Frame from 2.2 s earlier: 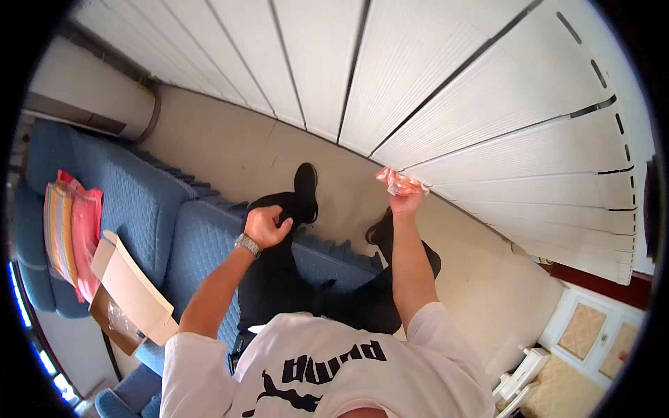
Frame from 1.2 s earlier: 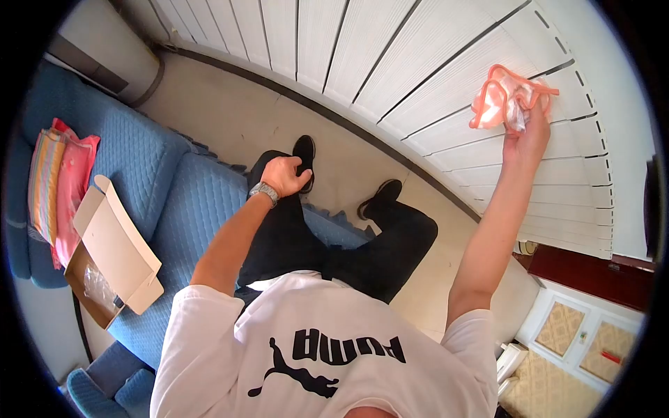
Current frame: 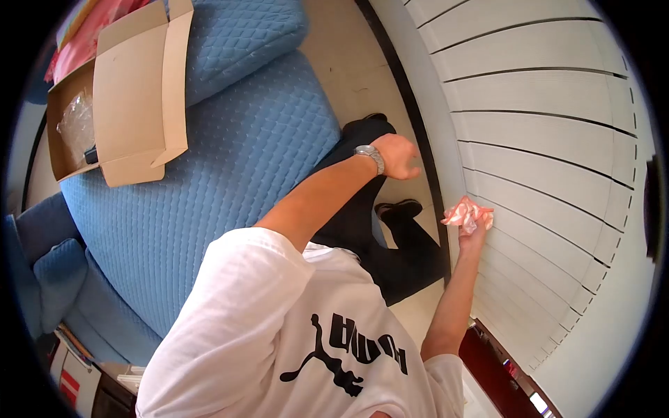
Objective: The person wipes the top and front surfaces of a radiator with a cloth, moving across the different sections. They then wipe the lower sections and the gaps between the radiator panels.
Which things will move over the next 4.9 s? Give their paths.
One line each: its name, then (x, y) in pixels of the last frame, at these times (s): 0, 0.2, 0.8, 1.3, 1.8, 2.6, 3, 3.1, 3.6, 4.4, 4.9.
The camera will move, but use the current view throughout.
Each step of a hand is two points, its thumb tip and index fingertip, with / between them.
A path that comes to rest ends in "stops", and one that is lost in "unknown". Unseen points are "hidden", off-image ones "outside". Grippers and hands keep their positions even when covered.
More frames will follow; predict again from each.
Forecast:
orange and white cloth: (467, 215) (482, 218) (474, 226) (537, 264) (581, 270) (561, 284) (583, 307) (584, 306) (575, 306) (561, 382) (569, 353)
right hand: (479, 210)/(479, 204) (493, 214)/(494, 208) (483, 225)/(486, 220) (538, 264)/(542, 263) (585, 270)/(584, 281) (565, 288)/(563, 292) (581, 310)/(586, 318) (581, 308)/(587, 316) (567, 311)/(582, 311) (550, 381)/(566, 379) (563, 361)/(571, 360)

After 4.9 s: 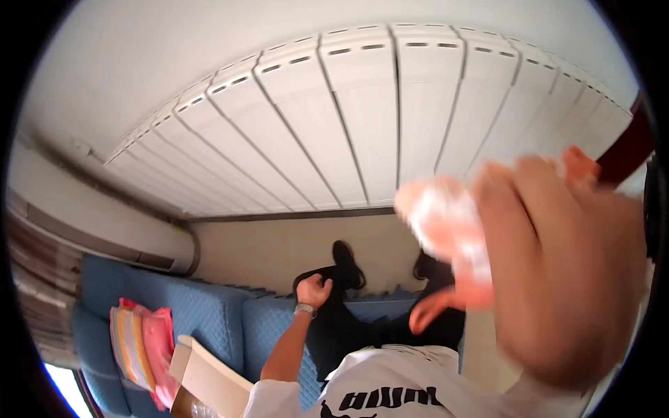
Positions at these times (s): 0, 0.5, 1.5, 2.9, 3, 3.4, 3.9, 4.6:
orange and white cloth: (455, 230) (498, 25) (472, 45) (461, 158) (451, 177) (439, 202) (442, 202) (434, 210)
right hand: (484, 241)/(506, 195) (509, 41)/(504, 15) (486, 62)/(483, 39) (460, 162)/(466, 148) (451, 178)/(458, 167) (439, 197)/(450, 193) (450, 195)/(450, 192) (443, 203)/(444, 207)

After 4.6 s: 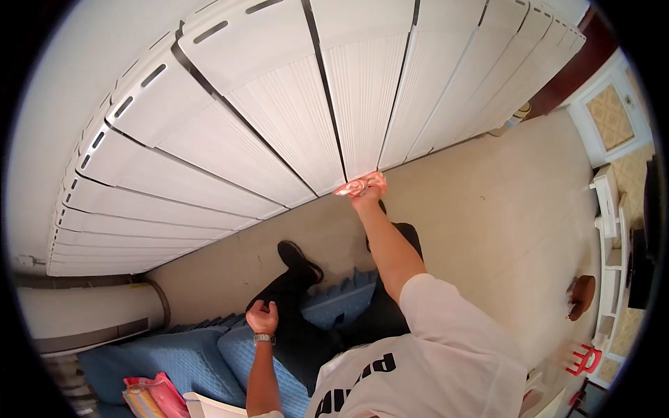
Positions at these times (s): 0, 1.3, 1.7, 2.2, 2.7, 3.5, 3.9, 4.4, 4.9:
orange and white cloth: (361, 186) (359, 142) (354, 10) (360, 129) (365, 95) (258, 84) (280, 150) (296, 160) (313, 113)
right hand: (368, 175)/(371, 180) (362, 131)/(366, 124) (366, 6)/outside (373, 109)/(378, 91) (369, 86)/(380, 51) (268, 83)/(271, 58) (291, 132)/(287, 113) (303, 150)/(305, 140) (323, 101)/(326, 83)

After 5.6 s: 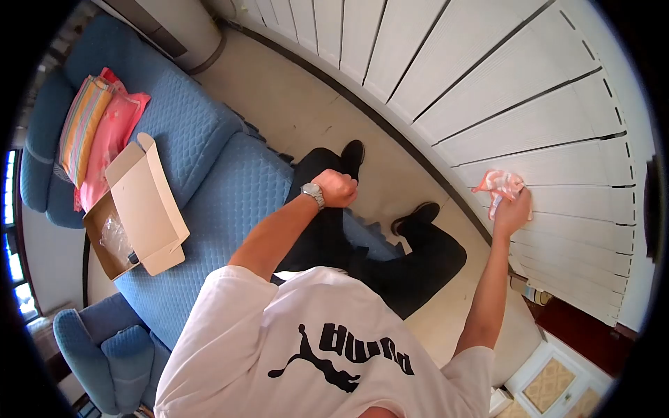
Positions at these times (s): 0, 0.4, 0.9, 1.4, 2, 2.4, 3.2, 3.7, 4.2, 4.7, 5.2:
orange and white cloth: (502, 188) (578, 171) (486, 184) (623, 230) (604, 239) (622, 243) (638, 208) (637, 243) (640, 233) (636, 253) (630, 263)
right hand: (512, 189)/(520, 185) (582, 173)/(591, 174) (497, 181)/(502, 177) (626, 233)/(631, 234) (607, 247)/(616, 247) (618, 247)/(630, 248) (640, 224)/(639, 222) (634, 248)/(640, 242) (639, 245)/(641, 234) (637, 260)/(639, 259) (630, 271)/(635, 268)

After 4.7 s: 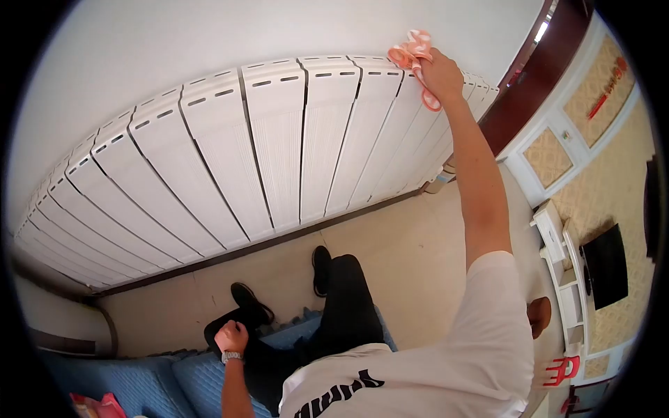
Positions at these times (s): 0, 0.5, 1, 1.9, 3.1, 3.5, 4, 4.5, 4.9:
orange and white cloth: (414, 57) (414, 74) (427, 67) (395, 81) (366, 93) (357, 120) (368, 141) (356, 171) (365, 106)
left hand: (238, 320)/(235, 327) (238, 319)/(236, 326) (236, 320)/(234, 327) (237, 320)/(234, 327) (233, 312)/(230, 318) (146, 131)/(140, 139) (180, 70)/(166, 82) (180, 73)/(168, 81) (177, 78)/(167, 92)
right hand: (420, 58)/(423, 53) (423, 74)/(423, 66) (429, 59)/(431, 60) (395, 83)/(405, 58) (375, 86)/(383, 85) (365, 124)/(378, 100) (371, 143)/(383, 131) (359, 165)/(370, 154) (366, 108)/(376, 101)

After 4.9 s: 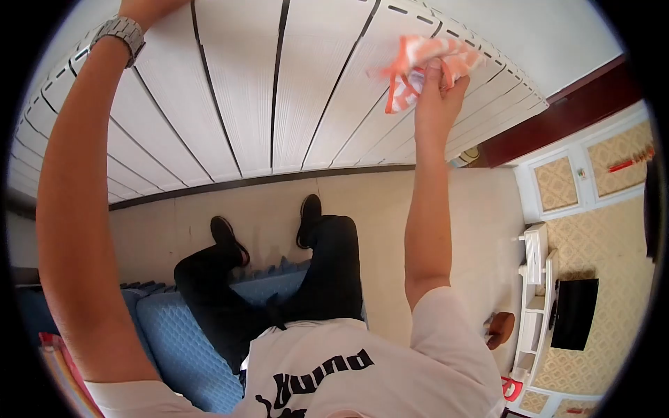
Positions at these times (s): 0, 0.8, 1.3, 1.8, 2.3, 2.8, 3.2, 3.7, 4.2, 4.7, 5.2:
orange and white cloth: (429, 65) (349, 163) (349, 163) (332, 172) (374, 152) (494, 58) (424, 121) (395, 147) (467, 79) (385, 156) (358, 174)
right hand: (431, 67)/(442, 64) (355, 151)/(355, 150) (358, 151)/(356, 151) (345, 165)/(342, 168) (385, 136)/(384, 134) (499, 62)/(504, 62) (426, 123)/(430, 119) (399, 143)/(404, 141) (463, 84)/(471, 83) (387, 152)/(392, 153) (362, 168)/(362, 166)

